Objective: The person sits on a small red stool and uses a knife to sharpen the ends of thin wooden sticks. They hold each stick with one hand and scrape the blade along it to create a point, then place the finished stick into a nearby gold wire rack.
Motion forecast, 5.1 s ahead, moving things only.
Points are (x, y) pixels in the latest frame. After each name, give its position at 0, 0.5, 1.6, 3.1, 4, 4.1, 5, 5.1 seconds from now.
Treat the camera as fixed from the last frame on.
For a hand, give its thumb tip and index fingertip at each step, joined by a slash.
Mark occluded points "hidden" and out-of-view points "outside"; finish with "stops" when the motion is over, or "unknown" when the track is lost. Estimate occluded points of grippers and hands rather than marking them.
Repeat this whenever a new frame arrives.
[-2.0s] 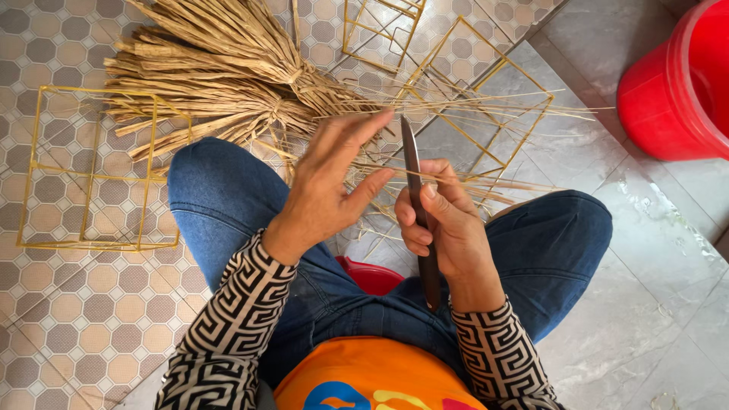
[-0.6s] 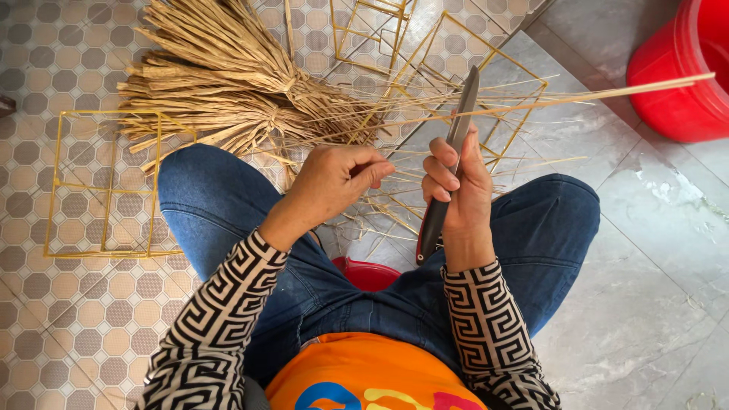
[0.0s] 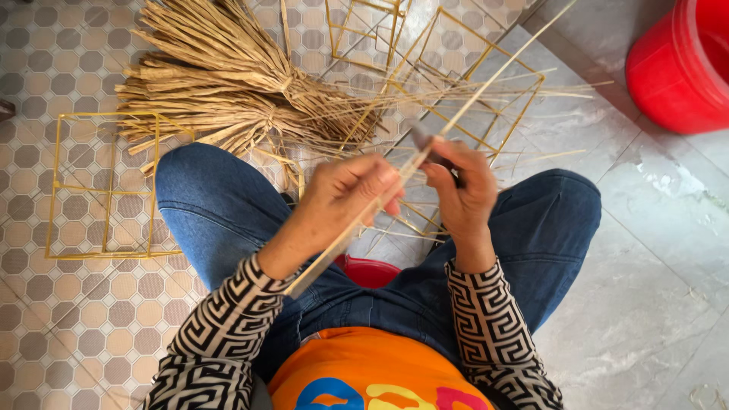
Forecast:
knife with dark handle: (435, 154) (418, 157) (398, 196) (422, 178) (425, 157) (424, 160) (477, 160) (518, 120)
thin wooden stick: (427, 150) (437, 122) (406, 121) (442, 122) (467, 81) (473, 79) (484, 108) (522, 98)
left hand: (391, 174)/(399, 193) (359, 194)/(358, 186) (357, 199)/(375, 199) (360, 210)/(373, 212) (399, 142)/(411, 134) (401, 147)/(411, 141) (394, 179)/(396, 183) (391, 185)/(393, 189)
right hand: (428, 164)/(439, 144) (406, 163)/(433, 137) (390, 192)/(383, 162) (411, 168)/(404, 139) (414, 151)/(410, 126) (412, 154)/(409, 131) (469, 122)/(466, 126) (513, 106)/(504, 106)

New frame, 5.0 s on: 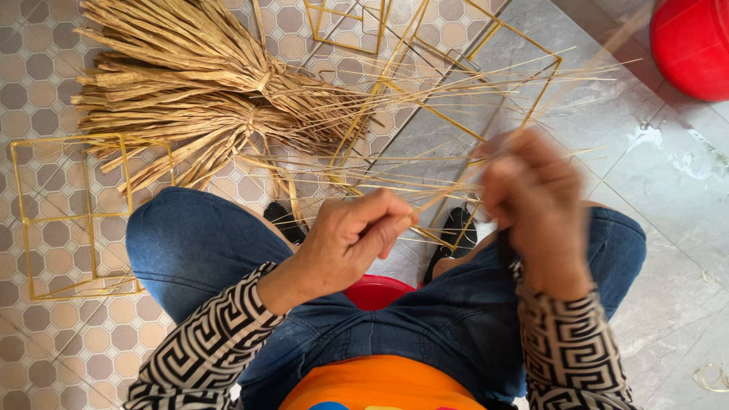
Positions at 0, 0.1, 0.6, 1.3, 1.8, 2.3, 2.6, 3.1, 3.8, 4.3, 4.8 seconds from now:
knife with dark handle: (503, 199) (554, 155) (434, 213) (466, 197) (521, 186) (582, 177) (668, 163) (668, 201) (634, 178) (462, 217) (428, 225)
thin wooden stick: (513, 139) (561, 129) (506, 115) (522, 127) (546, 145) (573, 160) (560, 172) (535, 175) (466, 143) (480, 124) (525, 125)
left hand: (406, 222)/(409, 224) (403, 227)/(405, 229) (400, 205)/(406, 196) (403, 221)/(400, 223) (395, 232)/(393, 231) (386, 232)/(384, 233) (373, 230)/(371, 228) (362, 219)/(365, 215) (343, 198)/(347, 188) (380, 189)/(382, 183) (398, 201)/(398, 191)
right hand: (494, 155)/(489, 156) (549, 140)/(536, 135) (425, 210)/(420, 176) (459, 187)/(451, 175) (521, 164)/(509, 157) (597, 153)/(583, 151) (686, 134)/(665, 143) outside (662, 149)/(682, 110) (452, 209)/(445, 148) (415, 216)/(404, 175)

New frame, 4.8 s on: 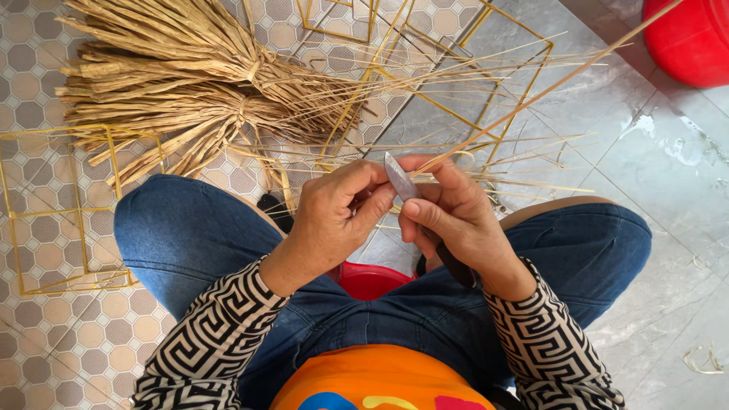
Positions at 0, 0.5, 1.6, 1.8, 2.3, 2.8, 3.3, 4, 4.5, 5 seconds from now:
knife with dark handle: (423, 213) (424, 214) (425, 216) (479, 194) (569, 173) (422, 214) (443, 208) (544, 179) (565, 175) (607, 173)
thin wooden stick: (518, 109) (520, 116) (521, 118) (526, 129) (543, 151) (506, 121) (516, 126) (518, 150) (515, 158) (435, 112)
left hand: (392, 189)/(392, 179) (394, 200)/(392, 193) (390, 200)/(399, 204) (385, 206)/(395, 217) (361, 208)/(369, 221) (382, 195)/(385, 186) (377, 206)/(377, 202) (369, 212)/(370, 207) (372, 216)/(373, 210) (349, 179)/(356, 170)
right hand: (410, 204)/(398, 163) (420, 199)/(409, 177) (419, 203)/(413, 173) (475, 175)/(462, 156) (581, 146)/(571, 135) (414, 207)/(406, 162) (433, 189)/(422, 171) (551, 147)/(543, 134) (578, 143)/(569, 131) (637, 139)/(625, 115)

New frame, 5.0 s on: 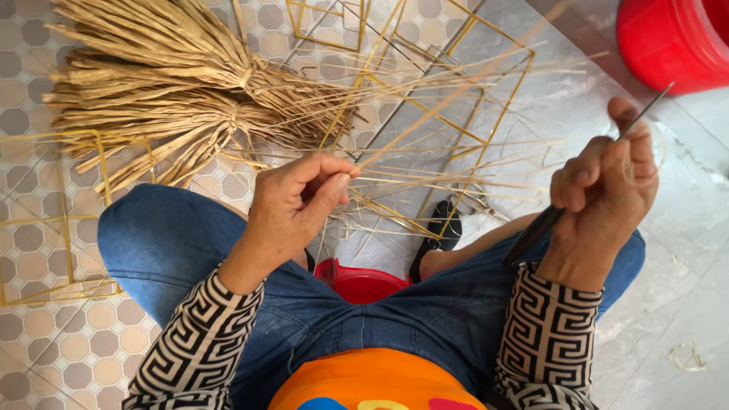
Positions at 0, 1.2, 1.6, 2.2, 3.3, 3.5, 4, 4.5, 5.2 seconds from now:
knife with dark handle: (590, 173) (408, 207) (481, 185) (424, 202) (471, 187) (489, 185) (533, 175) (565, 169) (431, 192)
thin wooden stick: (427, 116) (484, 114) (490, 124) (481, 118) (474, 140) (484, 140) (493, 150) (383, 113) (339, 86)
left hand: (344, 181)/(352, 172) (382, 188)/(381, 184) (373, 199)/(381, 191) (371, 200)/(378, 190) (352, 207)/(359, 199) (351, 208)/(356, 199) (349, 215)/(357, 209) (331, 161)/(338, 152) (365, 103)/(367, 98)
right hand: (617, 141)/(605, 118) (395, 197)/(389, 173) (467, 151)/(459, 123) (413, 186)/(402, 171) (468, 159)/(458, 145) (490, 157)/(487, 143) (545, 140)/(537, 128) (599, 128)/(590, 113) (424, 172)/(419, 126)

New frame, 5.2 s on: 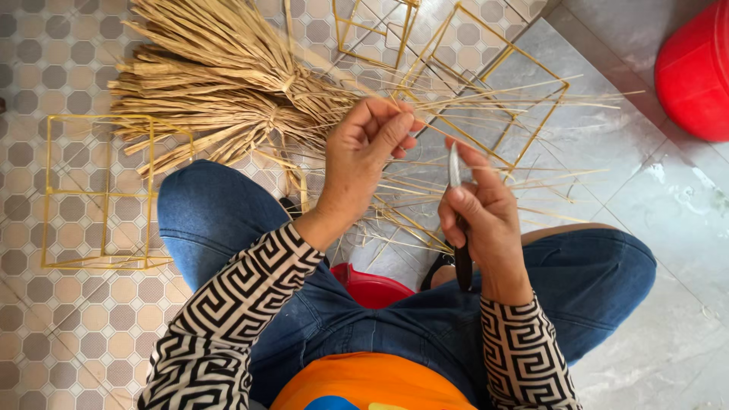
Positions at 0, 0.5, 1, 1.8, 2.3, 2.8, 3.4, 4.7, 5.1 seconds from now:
knife with dark handle: (458, 211) (484, 206) (443, 208) (438, 216) (546, 193) (428, 230) (425, 231) (444, 229) (468, 221)
thin wooden stick: (382, 100) (488, 146) (517, 131) (510, 135) (508, 179) (516, 131) (529, 132) (514, 161) (498, 172)
left hand: (404, 118)/(407, 114) (389, 148)/(394, 128) (417, 175)/(417, 165) (417, 191)/(418, 187) (414, 208)/(416, 205) (407, 187)/(419, 175) (403, 193)/(421, 179) (408, 207)/(415, 198) (405, 212)/(413, 203)
right hand: (453, 190)/(453, 146) (491, 178)/(496, 146) (436, 190)/(443, 144) (433, 194)/(436, 174) (568, 156)/(556, 156) (417, 210)/(418, 169) (417, 215)/(418, 176) (436, 207)/(429, 184) (463, 197)/(458, 180)

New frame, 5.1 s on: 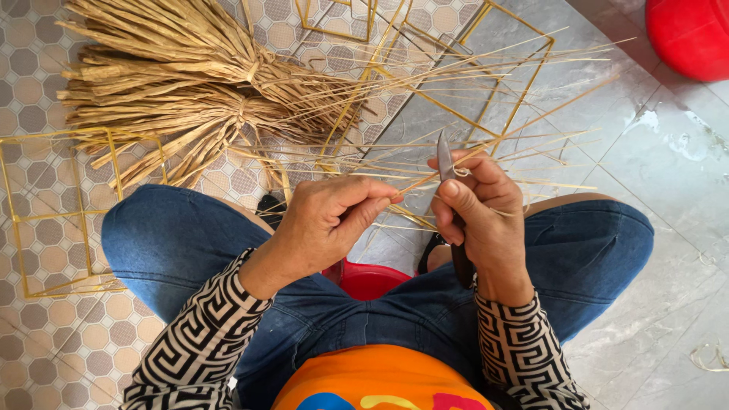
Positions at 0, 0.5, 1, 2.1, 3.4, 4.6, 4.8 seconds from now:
knife with dark handle: (453, 204) (504, 193) (600, 193) (435, 207) (415, 223) (412, 225) (422, 218)
thin wooden stick: (478, 150) (465, 172) (378, 132) (515, 106) (525, 117) (504, 107) (489, 112)
left hand: (386, 204)/(394, 194) (376, 210)/(383, 202) (317, 173)/(329, 163) (385, 178)/(398, 169) (389, 196)/(404, 183) (386, 193)/(393, 187) (393, 198)/(400, 191)
right hand: (446, 180)/(439, 161) (512, 168)/(514, 156) (625, 171)/(610, 168) (425, 193)/(426, 143) (408, 204)/(412, 177) (404, 210)/(406, 174) (412, 201)/(411, 175)

